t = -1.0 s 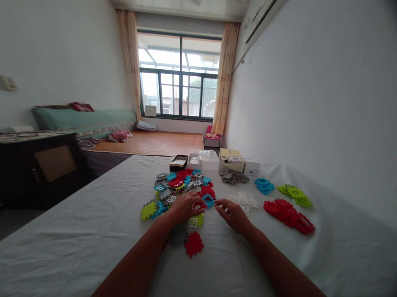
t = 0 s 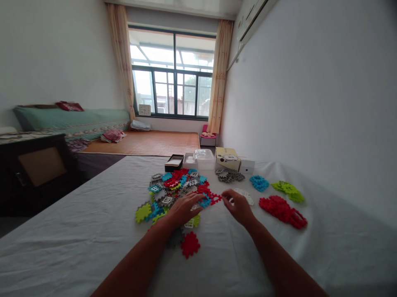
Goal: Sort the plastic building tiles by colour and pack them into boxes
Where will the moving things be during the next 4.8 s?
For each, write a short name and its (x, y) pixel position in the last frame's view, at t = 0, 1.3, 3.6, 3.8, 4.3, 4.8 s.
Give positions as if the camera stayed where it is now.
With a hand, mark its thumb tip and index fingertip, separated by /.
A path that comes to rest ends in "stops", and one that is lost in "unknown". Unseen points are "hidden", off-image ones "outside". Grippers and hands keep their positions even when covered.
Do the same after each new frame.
left hand: (202, 210)/(206, 198) (186, 197)/(189, 196) (190, 199)/(194, 200) (192, 203)/(195, 202) (194, 211)/(198, 206) (192, 207)/(193, 208)
right hand: (225, 199)/(223, 198) (256, 198)/(255, 191) unknown

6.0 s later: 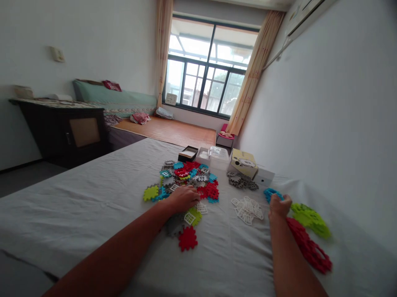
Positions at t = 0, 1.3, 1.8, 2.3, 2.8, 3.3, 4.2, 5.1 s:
red gear tile: (213, 193) (256, 201) hidden hidden hidden hidden hidden hidden
right hand: (273, 191)/(278, 189) (258, 195)/(257, 192) (303, 229)/(296, 226) (290, 210)/(282, 205) (211, 197)/(209, 190) (220, 194)/(217, 188) unknown

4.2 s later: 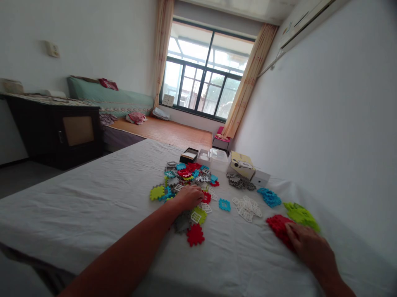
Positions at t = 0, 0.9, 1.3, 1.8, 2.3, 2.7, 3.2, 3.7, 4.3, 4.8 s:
red gear tile: (207, 197) (204, 197) (206, 197) (215, 198) hidden hidden hidden hidden hidden hidden

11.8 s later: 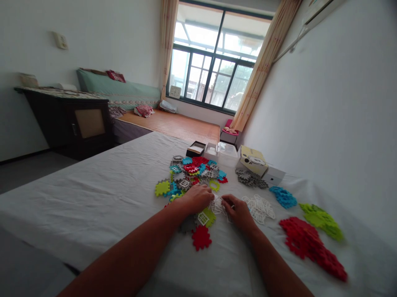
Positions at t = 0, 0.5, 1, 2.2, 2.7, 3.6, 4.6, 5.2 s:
right hand: (223, 202)/(220, 200) (228, 198)/(225, 196) (255, 195)/(252, 191) (258, 190)/(256, 187) (230, 213)/(231, 208) (236, 219)/(236, 212) (247, 200)/(244, 194) (230, 207)/(226, 204)

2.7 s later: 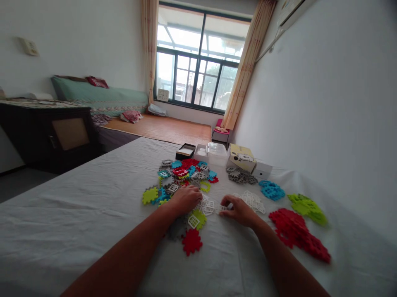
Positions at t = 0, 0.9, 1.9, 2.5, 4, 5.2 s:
white square lattice tile: hidden hidden (208, 212) (208, 212) (214, 219) (216, 214)
right hand: (221, 213)/(222, 208) (227, 218)/(226, 211) (237, 198)/(234, 192) (221, 207)/(216, 205) (212, 210)/(207, 205) (215, 218)/(210, 211)

